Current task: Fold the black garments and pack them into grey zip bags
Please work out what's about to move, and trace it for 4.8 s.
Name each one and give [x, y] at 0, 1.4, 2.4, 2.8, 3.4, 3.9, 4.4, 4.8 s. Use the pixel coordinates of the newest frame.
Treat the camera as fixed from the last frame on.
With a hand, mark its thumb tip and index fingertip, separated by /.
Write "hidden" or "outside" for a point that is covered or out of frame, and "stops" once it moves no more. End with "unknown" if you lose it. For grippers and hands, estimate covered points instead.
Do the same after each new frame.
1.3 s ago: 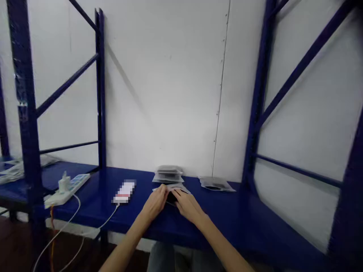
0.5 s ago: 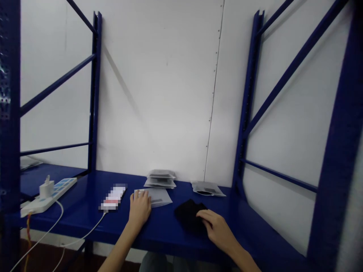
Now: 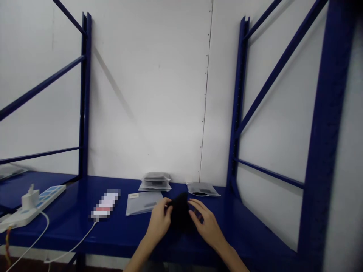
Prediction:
black garment: [180, 213] [168, 216] [169, 214] [173, 215] [176, 212] [177, 215] [172, 217] [172, 214]
left hand: [172, 205]/[175, 204] [132, 225]/[144, 217] [159, 189]/[160, 191] [163, 197]/[165, 194] [160, 190]/[163, 189] [156, 204]/[164, 205] [144, 223]/[148, 229] [145, 200]/[144, 208]
right hand: [191, 211]/[187, 202] [208, 230]/[198, 225] [187, 193]/[187, 195] [193, 185]/[191, 187] [193, 185]/[192, 185] [201, 204]/[195, 201] [211, 228]/[207, 230] [203, 209]/[201, 212]

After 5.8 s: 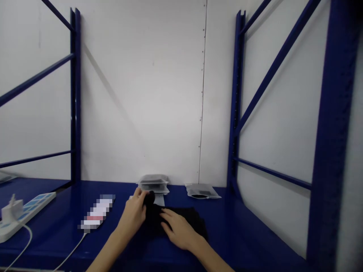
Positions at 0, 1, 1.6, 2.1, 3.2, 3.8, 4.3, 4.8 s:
black garment: [169, 219] [166, 220] [182, 219] [189, 236] [161, 238] [162, 238] [161, 227] [156, 224]
grey zip bag: [155, 200] [155, 200] [155, 200] [155, 200] [159, 210] [157, 208] [160, 207] [162, 205]
left hand: [140, 205]/[149, 195] [153, 221]/[154, 205] [198, 251]/[198, 233] [188, 234]/[198, 228] [158, 224]/[159, 229] [154, 219]/[158, 220] [151, 220]/[158, 219] [153, 207]/[159, 203]
right hand: [164, 225]/[158, 216] [182, 212]/[176, 211] [201, 223]/[192, 212] [199, 238]/[180, 211] [172, 240]/[152, 229] [172, 254]/[153, 229] [169, 233]/[159, 212] [161, 235]/[147, 213]

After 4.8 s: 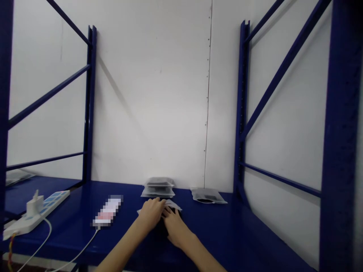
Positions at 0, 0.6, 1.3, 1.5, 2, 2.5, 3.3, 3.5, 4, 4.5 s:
black garment: [162, 225] [161, 218] [160, 218] [156, 222] [154, 224] hidden hidden hidden hidden hidden
grey zip bag: [167, 206] [169, 206] [162, 207] [163, 210] [162, 212] [164, 213] [149, 211] [152, 212] [161, 178] [156, 179]
left hand: [159, 208]/[164, 205] [152, 212]/[156, 212] [151, 220]/[161, 210] [149, 218]/[157, 209] [145, 224]/[150, 222] [146, 224]/[149, 230] [124, 218]/[130, 220] [129, 221]/[136, 218] [150, 184]/[155, 181] [156, 197]/[159, 186]
right hand: [167, 236]/[153, 214] [168, 223]/[162, 209] [163, 219]/[159, 210] [156, 225]/[153, 214] [161, 224]/[154, 226] [148, 231]/[149, 230] [168, 220]/[165, 223] [174, 222]/[170, 224] [201, 205]/[196, 198] [217, 205]/[212, 202]

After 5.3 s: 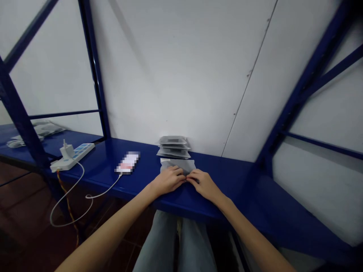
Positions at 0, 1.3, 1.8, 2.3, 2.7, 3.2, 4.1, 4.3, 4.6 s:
grey zip bag: [178, 166] [182, 170] [182, 168] [189, 168] [189, 171] [218, 166] stops
black garment: hidden hidden hidden [179, 175] [191, 191] [192, 187] [177, 178] [175, 178] [170, 176]
left hand: [186, 182]/[184, 180] [159, 171]/[162, 173] [175, 177]/[175, 177] [178, 167]/[179, 167] [171, 172]/[174, 172] [193, 164]/[195, 163] [174, 176]/[175, 175] [172, 178]/[174, 176] [158, 168]/[158, 167]
right hand: [188, 178]/[184, 180] [195, 176]/[189, 178] [192, 177]/[188, 179] [183, 175]/[178, 169] [209, 197]/[194, 193] [208, 197]/[191, 189] [182, 183]/[180, 172] [184, 180]/[181, 174] [185, 187]/[181, 182]

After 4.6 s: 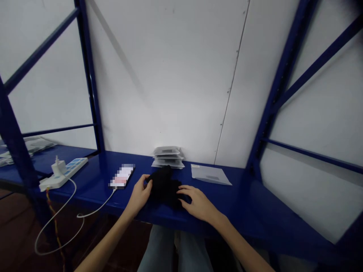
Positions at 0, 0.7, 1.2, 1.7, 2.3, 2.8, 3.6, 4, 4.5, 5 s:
black garment: [164, 187] [174, 186] [177, 184] [176, 188] stops
left hand: [152, 179]/[153, 179] [153, 183]/[155, 179] [155, 186]/[160, 174] [156, 189]/[155, 192] [161, 183]/[166, 176] [165, 179]/[168, 179] stops
right hand: [179, 198]/[176, 192] [192, 199]/[189, 195] [198, 194]/[196, 188] [201, 201]/[199, 204] [200, 201]/[198, 201] [201, 203]/[198, 203] [201, 205]/[199, 204] stops

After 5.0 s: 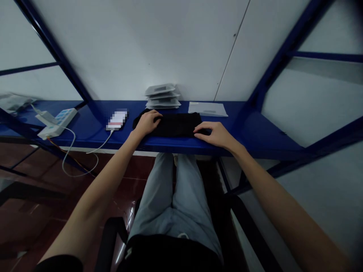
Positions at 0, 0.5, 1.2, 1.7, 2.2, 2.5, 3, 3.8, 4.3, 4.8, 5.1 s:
left hand: [159, 119]/[163, 117] [159, 118]/[162, 117] [159, 118]/[162, 117] [159, 119]/[162, 118] [159, 110]/[162, 109] [161, 113]/[164, 112] [157, 111]/[160, 110] [159, 112]/[159, 110] [156, 109]/[157, 107] [154, 128]/[160, 123] [147, 137]/[153, 132]
right hand: [196, 134]/[194, 133] [196, 134]/[194, 133] [197, 134]/[195, 133] [197, 134]/[194, 133] [197, 134]/[195, 133] [197, 134]/[195, 133] [198, 132]/[197, 133] [186, 108]/[189, 109] [191, 108]/[191, 106] [196, 125]/[193, 120] [201, 140]/[198, 137]

